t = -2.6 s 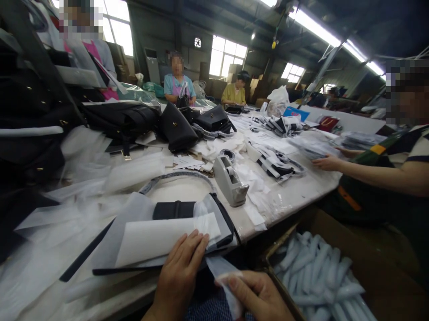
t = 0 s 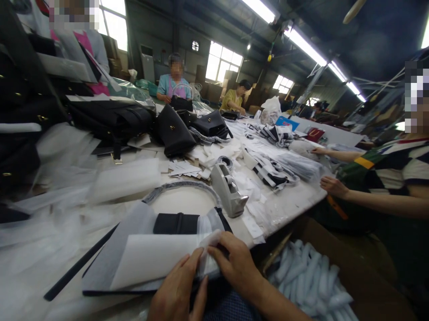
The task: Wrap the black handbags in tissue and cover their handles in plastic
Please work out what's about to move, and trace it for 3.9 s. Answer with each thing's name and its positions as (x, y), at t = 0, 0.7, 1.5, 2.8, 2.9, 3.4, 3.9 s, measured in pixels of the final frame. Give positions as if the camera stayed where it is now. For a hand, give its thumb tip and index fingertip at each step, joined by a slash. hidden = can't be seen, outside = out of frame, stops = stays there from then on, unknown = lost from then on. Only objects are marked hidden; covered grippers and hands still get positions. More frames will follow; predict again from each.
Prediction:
left hand: (201, 279)/(202, 252) (201, 274)/(207, 248) (201, 273)/(203, 246) (201, 273)/(207, 255) (201, 273)/(207, 255) (201, 275)/(212, 261) (199, 277)/(213, 254)
right hand: (210, 248)/(212, 253) (211, 236)/(211, 214) (207, 232)/(204, 210) (204, 228)/(199, 215) (205, 229)/(199, 215) (203, 229)/(198, 215) (229, 206)/(223, 200)

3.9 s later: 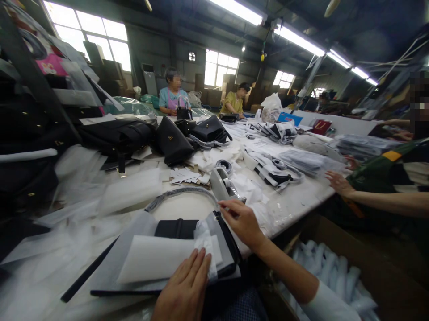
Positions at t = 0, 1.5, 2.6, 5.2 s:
piece of clear tape: hidden (239, 199) (244, 212) (201, 213)
left hand: (197, 281)/(210, 257) (202, 277)/(210, 257) (204, 279)/(211, 257) (201, 272)/(208, 256)
right hand: (223, 209)/(217, 203) (246, 195)/(247, 202) (242, 221)/(248, 224) (198, 219)/(200, 210)

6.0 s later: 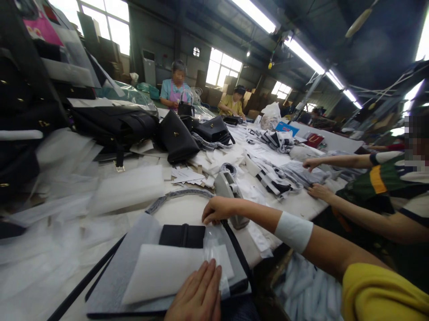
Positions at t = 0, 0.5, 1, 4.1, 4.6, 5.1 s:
translucent white wrapping strip: hidden hidden hidden hidden (266, 167) (263, 206)
left hand: (212, 291)/(220, 269) (213, 291)/(221, 267) (209, 302)/(222, 283) unknown
right hand: (206, 230)/(204, 225) (208, 239)/(201, 224) (217, 315)/(213, 278) (250, 176)/(251, 177) (272, 153)/(269, 156) (263, 196)/(261, 199)

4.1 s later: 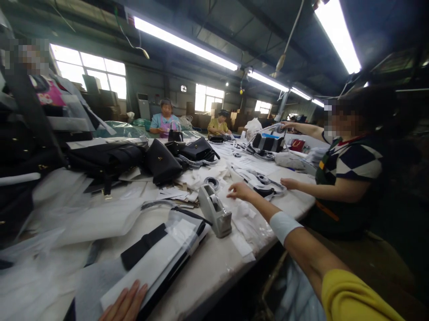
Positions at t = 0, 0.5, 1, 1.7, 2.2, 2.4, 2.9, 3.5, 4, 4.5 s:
black handbag with tissue and foam padding: hidden hidden hidden (141, 271) (130, 270) (133, 263) (112, 260) (90, 259) (100, 259) (104, 258)
translucent white wrapping strip: hidden hidden hidden (176, 232) (162, 222) (159, 224) (133, 216) (112, 215) (121, 214) (124, 216)
translucent white wrapping strip: hidden (236, 175) (231, 208) (170, 307) (153, 317) outside outside (123, 311) outside outside
right hand: (228, 186)/(230, 186) (238, 162)/(238, 165) (229, 199)/(229, 203) (171, 292)/(167, 288) (166, 288)/(156, 285) (161, 293)/(153, 293) (125, 312)/(125, 276) (144, 281)/(119, 277) (126, 303)/(113, 305) (140, 268)/(139, 257)

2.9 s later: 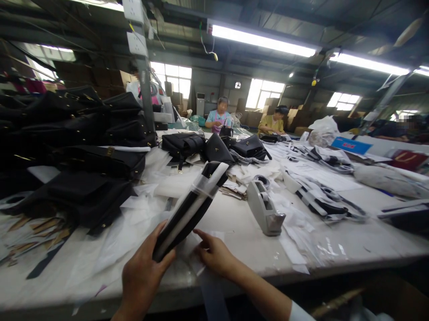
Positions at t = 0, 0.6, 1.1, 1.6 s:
black handbag with tissue and foam padding: (190, 212) (178, 207) (183, 209) (185, 209)
translucent white wrapping strip: (203, 187) (191, 182) (196, 184) (198, 186)
translucent white wrapping strip: (206, 272) (192, 249) (189, 254) (189, 255)
left hand: (167, 243)/(161, 221) (162, 238)/(152, 221) (163, 241)/(156, 220) (164, 241)/(159, 220)
right hand: (194, 250)/(192, 228) (205, 237)/(190, 226) (195, 245)/(187, 242) (204, 226)/(201, 219)

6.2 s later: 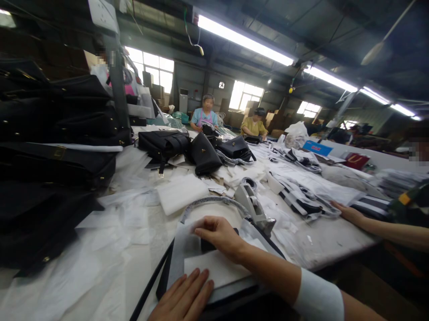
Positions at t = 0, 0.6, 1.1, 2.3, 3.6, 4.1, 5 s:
black handbag with tissue and foam padding: hidden (221, 258) (225, 261) (230, 249) (220, 251) (216, 249) (207, 253)
translucent white wrapping strip: (192, 241) (200, 266) (209, 293) (199, 288) (200, 314) (202, 294) (190, 258)
right hand: (193, 233)/(193, 231) (199, 286)/(192, 301) (217, 320)/(195, 311) (223, 314)/(225, 291) outside unknown

